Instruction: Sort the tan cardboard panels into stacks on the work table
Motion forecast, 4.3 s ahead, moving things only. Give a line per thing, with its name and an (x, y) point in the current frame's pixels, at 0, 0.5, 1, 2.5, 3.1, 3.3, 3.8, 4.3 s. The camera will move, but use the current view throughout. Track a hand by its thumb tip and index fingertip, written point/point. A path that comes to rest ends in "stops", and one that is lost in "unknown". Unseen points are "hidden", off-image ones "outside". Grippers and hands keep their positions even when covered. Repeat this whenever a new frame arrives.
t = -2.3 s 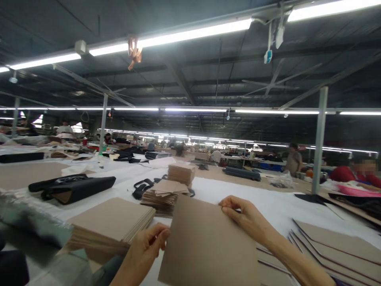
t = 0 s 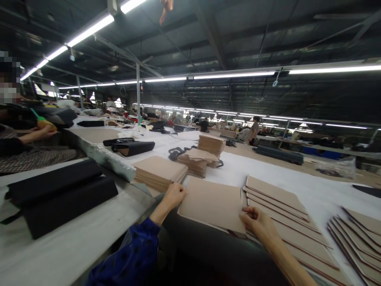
left hand: (186, 191)/(184, 198) (186, 192)/(185, 196) (187, 193)/(185, 195) (186, 196)/(188, 196) (187, 206)/(190, 198) (186, 206)/(190, 200) (185, 206)/(193, 201) (183, 213)/(190, 205)
right hand: (240, 214)/(243, 210) (239, 216)/(240, 211) (240, 220)/(241, 215) (242, 221)/(239, 217) stops

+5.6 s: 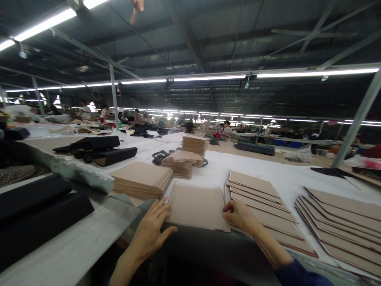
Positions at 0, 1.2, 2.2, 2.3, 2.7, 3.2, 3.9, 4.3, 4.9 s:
plain tan cardboard panel: (197, 207) (198, 208) (199, 207) (198, 206) (198, 207) (194, 205) (207, 226) (222, 235) (243, 240)
left hand: (174, 226)/(172, 215) (195, 227)/(198, 211) (205, 237)/(206, 216) (201, 231)/(206, 216) (185, 225)/(202, 212) (182, 223)/(203, 213) (182, 248)/(197, 230) (179, 211)/(191, 208) (213, 220)/(214, 212)
right hand: (228, 216)/(224, 213) (226, 215)/(221, 214) (228, 215)/(222, 215) (227, 216)/(222, 215) (227, 215)/(221, 214) (205, 211)/(205, 203) (235, 239)/(222, 229) (262, 240)/(247, 231) (281, 255)/(266, 245)

